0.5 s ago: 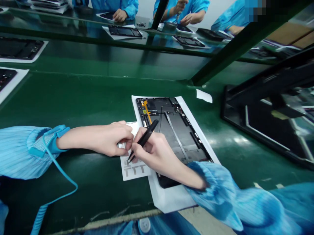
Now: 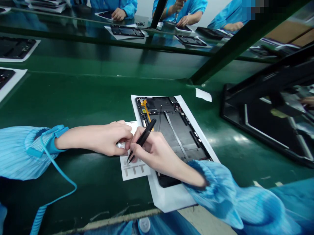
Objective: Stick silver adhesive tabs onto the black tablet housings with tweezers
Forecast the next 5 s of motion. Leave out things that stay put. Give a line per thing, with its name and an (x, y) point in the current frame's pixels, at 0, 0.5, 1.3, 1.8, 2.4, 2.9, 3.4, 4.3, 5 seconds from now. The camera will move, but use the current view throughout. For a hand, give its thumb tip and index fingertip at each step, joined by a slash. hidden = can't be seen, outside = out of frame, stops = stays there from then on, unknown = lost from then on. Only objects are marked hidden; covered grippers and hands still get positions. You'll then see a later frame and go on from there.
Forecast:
black tweezers: (142, 140) (143, 140) (224, 205) (221, 208) (221, 208) (220, 209) (215, 199) (218, 199) (211, 196)
small silver adhesive tab: (127, 163) (127, 164) (161, 179) (160, 180) (160, 178) (159, 177) (160, 176) (164, 179) (164, 179)
left hand: (127, 150)/(126, 151) (127, 150)/(130, 151) (157, 192)/(157, 191) (156, 190)/(157, 191) (157, 189)/(157, 190) (156, 187)/(166, 184) (155, 185)/(164, 183) (150, 177)/(163, 176) (148, 174)/(162, 175)
right hand: (132, 144)/(134, 148) (129, 145)/(135, 152) (191, 179)/(195, 192) (189, 180)/(190, 191) (186, 180)/(189, 191) (184, 180)/(189, 193) (181, 178)/(184, 185) (187, 178)/(188, 188) (180, 174)/(181, 187)

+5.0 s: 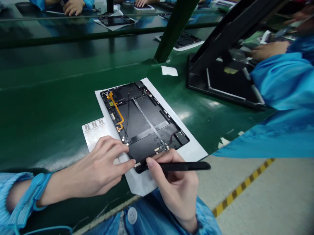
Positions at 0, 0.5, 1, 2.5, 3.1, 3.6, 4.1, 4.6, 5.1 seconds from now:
black tweezers: (175, 166) (174, 168) (175, 168) (185, 148) (185, 147) (198, 147) (184, 144) (140, 87) (131, 54)
black tablet housing on white liner: (143, 124) (143, 124) (143, 124) (143, 124) (140, 123) (130, 108) (88, 91) hidden hidden
black tablet housing on white liner: (181, 41) (181, 41) (181, 41) (181, 41) (181, 41) (181, 41) (181, 41) (181, 41) (140, 37)
white sheet of silver tabs: (99, 139) (99, 139) (99, 139) (99, 139) (99, 139) (99, 139) (99, 139) (99, 139) (104, 148)
left hand: (120, 166)/(134, 162) (120, 166)/(135, 163) (121, 167)/(135, 163) (131, 163)/(139, 158) (113, 88)/(105, 92) (97, 61)/(95, 65) unknown
right hand: (148, 156)/(150, 168) (147, 159)/(149, 169) (149, 160)/(151, 167) (173, 149)/(159, 156) (180, 142)/(164, 153) (192, 143)/(172, 151) (175, 142)/(162, 152) (135, 90)/(138, 93) (128, 57)/(132, 52)

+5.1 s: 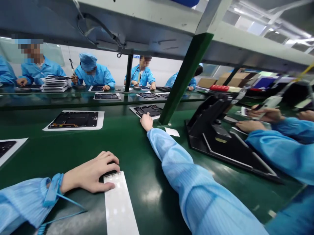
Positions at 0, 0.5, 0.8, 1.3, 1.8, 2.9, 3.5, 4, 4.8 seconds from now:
black tweezers: (141, 117) (138, 116) (136, 115) (152, 128) outside (132, 174) (130, 173) (183, 217) outside
black tablet housing on white liner: (148, 111) (146, 111) (145, 111) (134, 123) (159, 182) (160, 185) stops
white sheet of silver tabs: (120, 206) (120, 203) (120, 202) (116, 207) (111, 204) (115, 194) stops
small silver adhesive tab: hidden hidden hidden hidden hidden hidden (121, 199) (150, 224) outside
left hand: (112, 183)/(118, 174) (113, 182)/(118, 173) (113, 181)/(119, 173) (112, 180)/(118, 172) (110, 175)/(117, 176) (124, 217)/(125, 179) (124, 217)/(126, 178) outside/(140, 227) outside
right hand: (139, 119)/(142, 116) (137, 118)/(140, 115) (134, 118)/(136, 114) (150, 131)/(148, 129) (208, 231)/(199, 223) (122, 175)/(127, 180) (119, 176)/(126, 180) (172, 209)/(172, 215) outside

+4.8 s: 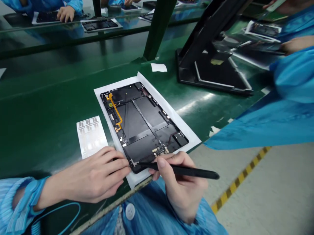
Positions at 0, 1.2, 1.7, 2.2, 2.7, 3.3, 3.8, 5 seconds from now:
black tweezers: (178, 170) (175, 170) (180, 165) (168, 163) (171, 161) (166, 161) (172, 173) (166, 156)
left hand: (123, 177)/(131, 171) (120, 175)/(132, 168) (122, 175)/(133, 167) (122, 175)/(134, 169) (119, 173)/(133, 167) (116, 169)/(132, 163) (116, 169)/(133, 162) (119, 171)/(130, 168)
right hand: (158, 156)/(161, 167) (154, 156)/(158, 170) (158, 154)/(159, 164) (146, 155)/(149, 165) (151, 151)/(155, 163) (148, 152)/(153, 166) (146, 161)/(151, 174) (150, 157)/(149, 157)

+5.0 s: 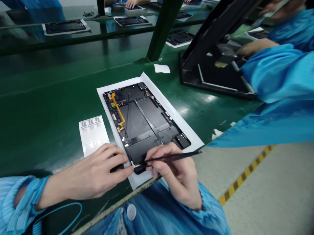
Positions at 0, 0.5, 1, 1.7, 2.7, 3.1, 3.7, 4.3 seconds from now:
black tweezers: (171, 158) (162, 156) (176, 157) (174, 156) (187, 164) (186, 164) (166, 161) (121, 63)
black tablet housing on white liner: (145, 125) (145, 125) (145, 125) (144, 125) (35, 57) outside stops
left hand: (122, 173)/(133, 169) (120, 172)/(133, 170) (124, 174)/(136, 168) (107, 88)/(101, 94) (21, 52)/(16, 49) (8, 48)/outside (103, 93)/(103, 86) (103, 93)/(103, 85)
right hand: (153, 159)/(153, 159) (145, 158)/(144, 162) (162, 155)/(157, 156) (157, 153)/(154, 159) (170, 156)/(164, 163) (169, 156)/(163, 164) (154, 150)/(158, 169) (117, 67)/(120, 65)

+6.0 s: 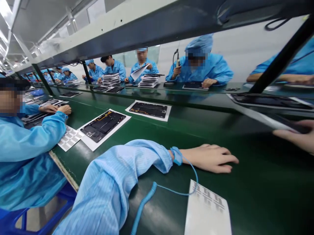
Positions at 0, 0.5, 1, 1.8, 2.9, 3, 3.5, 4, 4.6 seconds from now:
white sheet of silver tabs: (209, 214) outside outside outside stops
left hand: (231, 167)/(237, 163) outside outside outside/(236, 219) outside outside unknown

